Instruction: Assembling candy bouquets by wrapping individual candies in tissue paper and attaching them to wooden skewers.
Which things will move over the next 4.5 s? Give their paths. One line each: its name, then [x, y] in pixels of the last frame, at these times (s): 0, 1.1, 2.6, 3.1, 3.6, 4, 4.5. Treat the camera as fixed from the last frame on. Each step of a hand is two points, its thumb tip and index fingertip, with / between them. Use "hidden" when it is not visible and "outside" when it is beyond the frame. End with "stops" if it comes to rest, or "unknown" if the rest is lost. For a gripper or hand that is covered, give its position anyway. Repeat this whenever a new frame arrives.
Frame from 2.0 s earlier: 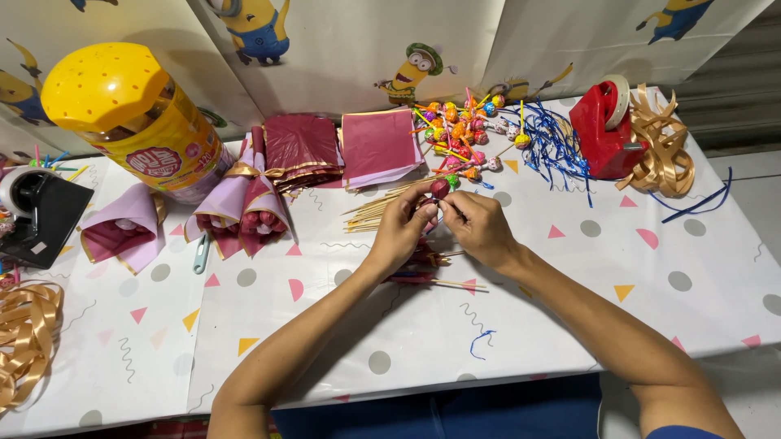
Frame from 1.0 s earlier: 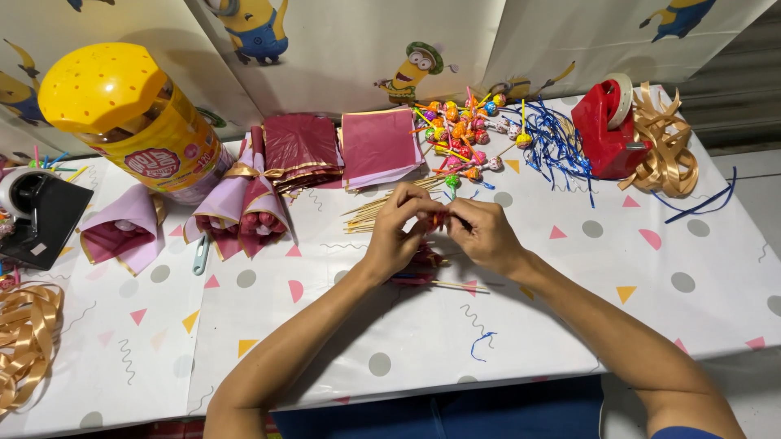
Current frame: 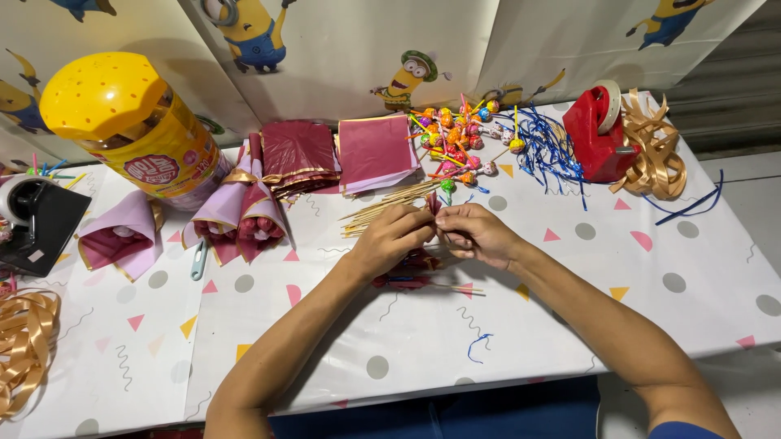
left hand: [430, 237]/[436, 231] [425, 216]/[424, 202] [428, 217]/[428, 209] [421, 216]/[420, 218] [427, 216]/[425, 199] [427, 221]/[427, 210] [434, 222]/[433, 212]
right hand: [440, 222]/[435, 232] [436, 227]/[431, 208] [438, 209]/[437, 209] [438, 211]/[432, 194] [434, 216]/[436, 210] stops

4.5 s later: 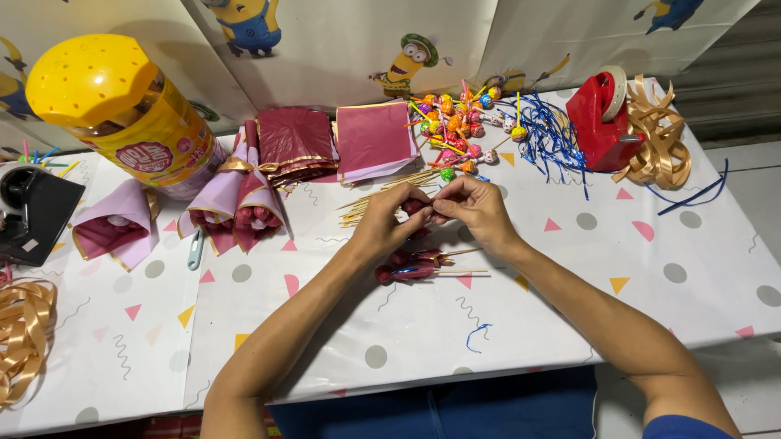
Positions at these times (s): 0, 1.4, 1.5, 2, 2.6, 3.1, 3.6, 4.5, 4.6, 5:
maroon-wrapped lollipop with blue tie: [420, 210] [356, 172] [360, 173] [388, 184] [390, 208] [403, 221] stops
wooden skewer: hidden hidden hidden [455, 174] [450, 200] [428, 206] [447, 195] [456, 198] [454, 197] [448, 202]
left hand: [432, 210]/[431, 200] [359, 170]/[359, 179] [366, 175]/[366, 180] [394, 189]/[400, 170] [400, 206]/[402, 203] [416, 221]/[416, 218] [415, 218]/[419, 218] [421, 219]/[421, 222] [421, 220]/[420, 224] [423, 223]/[416, 231]
right hand: [434, 204]/[437, 198] [426, 192]/[428, 191] [427, 191]/[432, 190] [453, 179]/[450, 172] [426, 206]/[432, 205] [421, 215]/[420, 216] [429, 205]/[427, 206] [427, 207]/[438, 208] [423, 208]/[434, 208] [420, 214]/[430, 214]

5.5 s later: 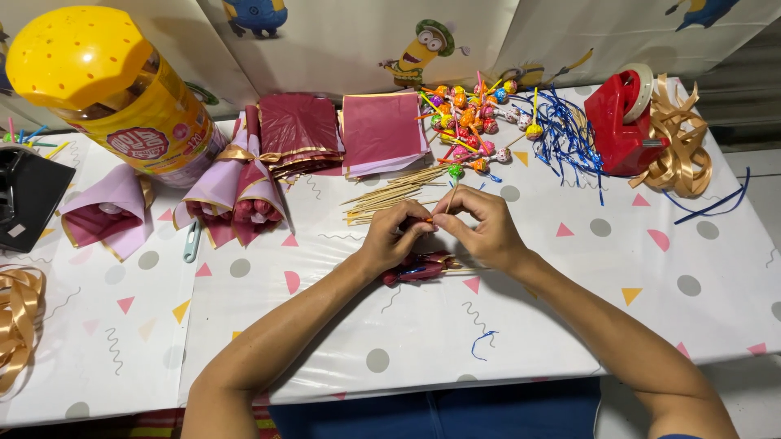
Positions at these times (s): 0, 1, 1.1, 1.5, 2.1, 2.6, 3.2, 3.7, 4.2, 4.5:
wooden skewer: [450, 201] [446, 216] [445, 216] [453, 204] [464, 188] [468, 195] [469, 201] [469, 208] [485, 167] [467, 188]
left hand: [432, 223]/[431, 221] [432, 225]/[431, 221] [431, 224]/[429, 218] [432, 223]/[433, 223] [418, 205]/[434, 206] [428, 215]/[438, 217] [431, 214]/[439, 218] [434, 214]/[438, 220] [419, 206]/[427, 195] [449, 223]/[435, 210]
right hand: [435, 216]/[435, 215] [436, 217]/[436, 217] [437, 216]/[434, 216] [439, 214]/[440, 220] [449, 193]/[451, 192] [446, 201]/[451, 202] [443, 208]/[448, 211] [439, 207]/[445, 217] [461, 178]/[465, 180] [447, 195]/[453, 197]

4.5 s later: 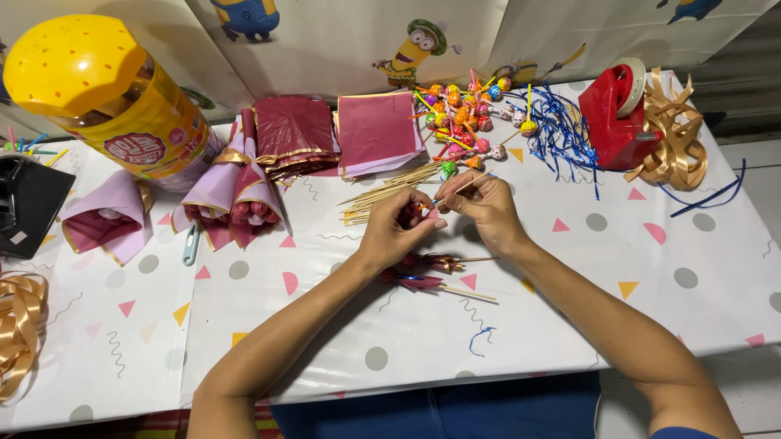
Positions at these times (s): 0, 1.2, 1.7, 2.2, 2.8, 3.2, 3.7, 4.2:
maroon-wrapped lollipop with blue tie: [414, 216] [428, 211] [425, 206] [524, 131] [644, 166] [643, 207] stops
left hand: [444, 222]/[431, 209] [437, 238]/[432, 177] [426, 215]/[429, 195] [387, 187]/[383, 182] [380, 179]/[380, 178] [382, 181]/[379, 179] [383, 178]/[382, 175] [332, 168]/[339, 142]
right hand: [442, 194]/[449, 196] [442, 204]/[442, 204] [440, 205]/[437, 201] [520, 143]/[519, 129] [644, 177]/[641, 159] [670, 208]/[657, 168] [412, 185]/[412, 183] [506, 162]/[498, 145]

